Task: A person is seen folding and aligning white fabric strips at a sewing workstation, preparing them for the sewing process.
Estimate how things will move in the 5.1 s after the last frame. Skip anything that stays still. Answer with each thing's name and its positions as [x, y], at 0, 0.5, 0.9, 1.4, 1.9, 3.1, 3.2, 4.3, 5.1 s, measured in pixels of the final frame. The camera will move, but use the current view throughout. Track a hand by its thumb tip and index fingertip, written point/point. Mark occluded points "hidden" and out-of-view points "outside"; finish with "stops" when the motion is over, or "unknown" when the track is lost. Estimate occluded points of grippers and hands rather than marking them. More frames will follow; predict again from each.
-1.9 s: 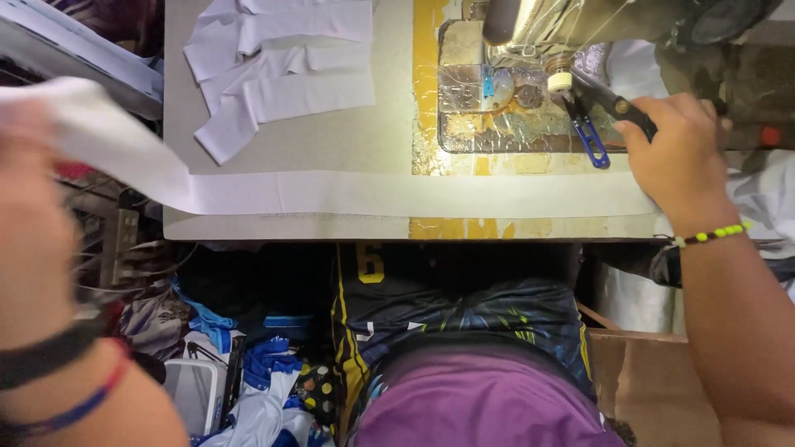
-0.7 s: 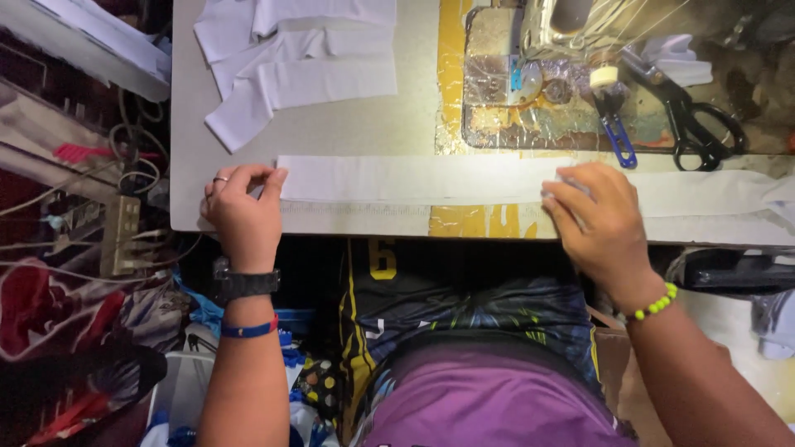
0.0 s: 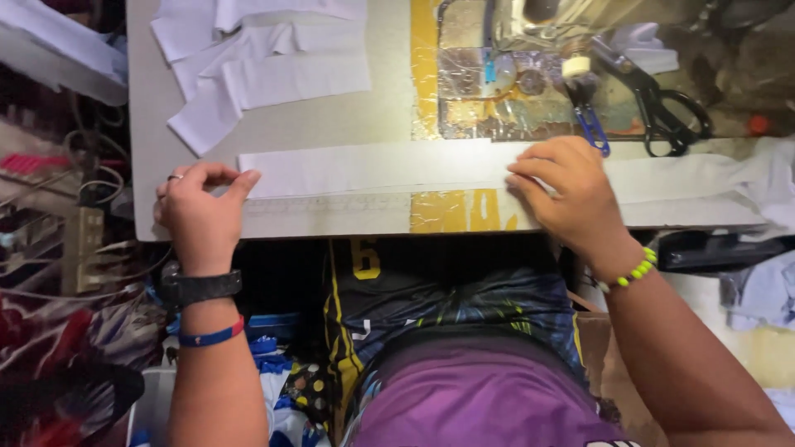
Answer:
long white fabric strip: [379, 165] [373, 165] [362, 165] [359, 168] [379, 169] [367, 171] [371, 171] [353, 172] [367, 172]
left hand: [254, 178]/[235, 181] [249, 176]/[236, 181] [232, 174]/[226, 181] [225, 178]/[218, 180] [246, 173]/[232, 180] [245, 170]/[232, 172] [251, 172]/[234, 168] [249, 179]/[246, 162] [265, 168]/[240, 174]
right hand: [506, 175]/[511, 172] [487, 174]/[492, 173] [473, 187]/[478, 184] [485, 187]/[481, 183] [515, 195]/[515, 188] [480, 221]/[477, 179] [482, 218]/[480, 177] [494, 194]/[484, 179] [557, 162]/[552, 157]

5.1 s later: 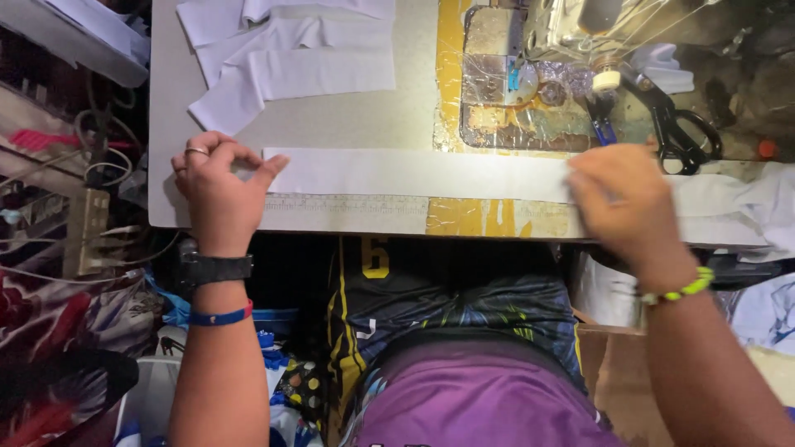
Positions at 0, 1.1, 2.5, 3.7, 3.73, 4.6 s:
long white fabric strip: [397, 173] [387, 171] stops
large black scissors: [666, 117] [666, 117] [664, 113] [530, 312] [526, 305] [500, 289]
left hand: [283, 162]/[258, 167] [265, 164]/[263, 153] [448, 160]/[450, 149] [455, 177]/[476, 167] [455, 177]/[476, 166] [481, 174]/[480, 162]
right hand: [574, 175]/[570, 170] [497, 197]/[490, 179] [679, 150]/[683, 122] [531, 378]/[532, 376] [528, 377]/[532, 376] [488, 347]/[490, 344]

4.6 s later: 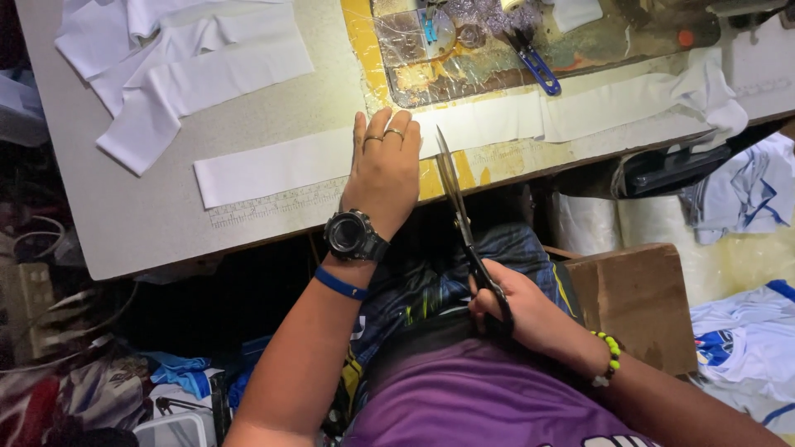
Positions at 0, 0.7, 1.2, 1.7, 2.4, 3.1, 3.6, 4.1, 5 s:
long white fabric strip: [323, 159] [323, 159] [323, 159] [323, 159] [323, 159] [323, 159] [297, 166] [471, 269] [442, 278]
white fabric offcut: hidden hidden hidden [557, 120] [575, 119] outside [662, 21] stops
large black scissors: [470, 246] [465, 234] [462, 220] [601, 28] outside stops
blue thread snips: [537, 65] [537, 65] [537, 65] [537, 65] [537, 65] [537, 65] [537, 65] [559, 31] [545, 18]
left hand: [418, 137]/[415, 126] [418, 136]/[416, 123] [419, 136]/[416, 122] [409, 141]/[412, 130] [431, 125]/[432, 130] [430, 271]/[424, 279] [403, 135]/[398, 135] [477, 265]/[470, 262] [457, 299]/[453, 296]
right hand: [474, 305]/[475, 302] [459, 286]/[466, 291] [456, 270]/[460, 277] [571, 73]/[599, 88] [701, 97]/[709, 93] outside [593, 31]/[592, 43] [542, 36]/[557, 8] [555, 34]/[555, 33]

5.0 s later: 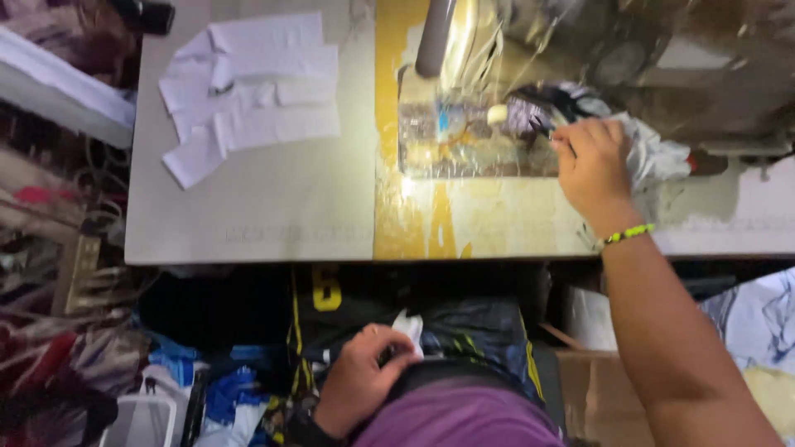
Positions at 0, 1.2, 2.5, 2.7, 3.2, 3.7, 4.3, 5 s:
long white fabric strip: [407, 333] [438, 288] [448, 258] [451, 254] [436, 255] [289, 231] [249, 215] [392, 208]
blue thread snips: [547, 128] hidden [563, 137] stops
left hand: [415, 356]/[412, 351] [436, 293]/[434, 279] [439, 267]/[434, 257] [453, 269]/[442, 253] [351, 186]/[351, 164] [159, 171]/[144, 169] [155, 124]/[145, 118] [425, 146]/[437, 144]
right hand: [558, 141]/[558, 140] [525, 114]/[531, 114] [453, 267]/[453, 262] [455, 261]/[458, 257] [570, 217]/[588, 208] [628, 234]/[631, 228] [417, 258]/[405, 255] [418, 292]/[396, 253]

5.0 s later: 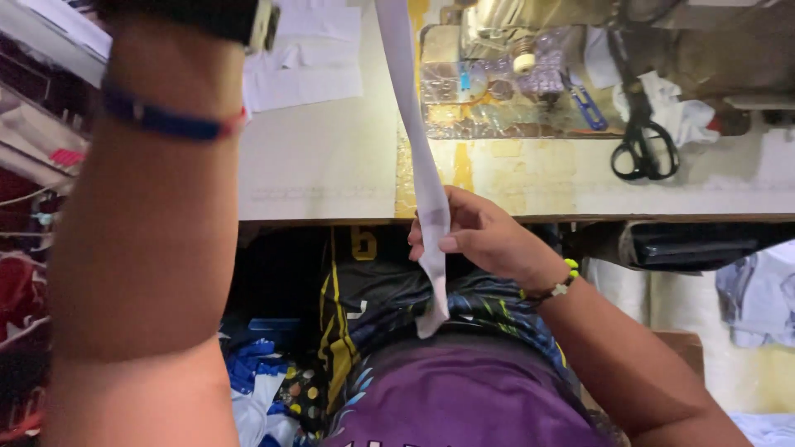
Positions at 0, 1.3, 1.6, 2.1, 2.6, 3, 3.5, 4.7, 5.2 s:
long white fabric strip: [420, 155] [444, 191] [442, 192] [450, 169] [456, 184] [455, 196] [455, 183] [457, 165] [457, 165]
left hand: [464, 67]/[476, 65] [442, 138]/[444, 133] [441, 129]/[445, 128] [448, 112]/[446, 108] [444, 104]/[440, 112] [455, 105]/[453, 102] [442, 101]/[446, 99] [452, 102]/[449, 85] [444, 54]/[448, 60]
right hand: [441, 247]/[418, 211] [439, 225]/[445, 226] [435, 232]/[437, 229] [462, 196]/[447, 184] [470, 160]/[456, 162] [465, 160]/[452, 158] [460, 160]/[451, 152] [578, 121]/[587, 106] [577, 116]/[577, 114]

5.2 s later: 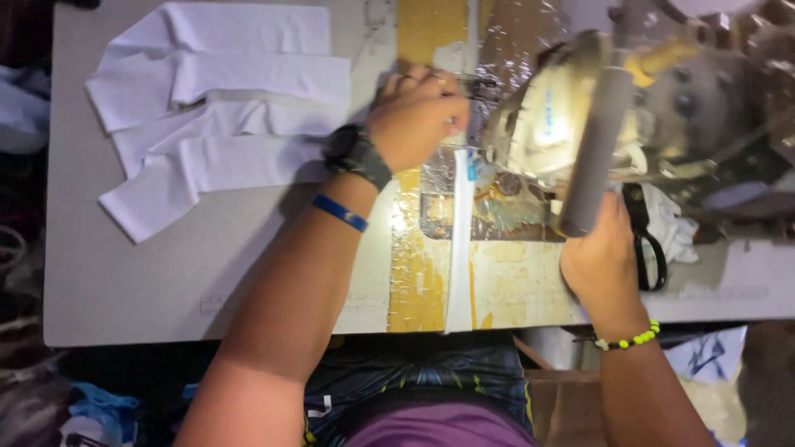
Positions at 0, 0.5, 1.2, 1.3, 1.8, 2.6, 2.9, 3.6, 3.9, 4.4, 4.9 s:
long white fabric strip: [461, 248] [461, 248] [461, 248] [456, 270] [444, 306] [468, 309] [464, 296] [459, 258] [457, 244] [471, 244] [467, 234]
left hand: [453, 125]/[458, 133] [435, 116]/[471, 105] [428, 380]/[422, 385] [411, 383]/[408, 383] [427, 363]/[438, 363] [457, 411]/[458, 417] [451, 394]/[442, 379] [449, 348]/[449, 359] [451, 343]/[454, 357] [464, 353]/[456, 367] [449, 353]/[445, 353]
right hand: [586, 216]/[586, 212] [555, 172]/[542, 146] [420, 358]/[457, 377] [422, 369]/[432, 369] [459, 442]/[464, 414] [483, 399]/[458, 368] [474, 369]/[454, 345] [475, 241]/[460, 239] [476, 223]/[462, 209] [472, 365]/[459, 328] [471, 290]/[457, 281]

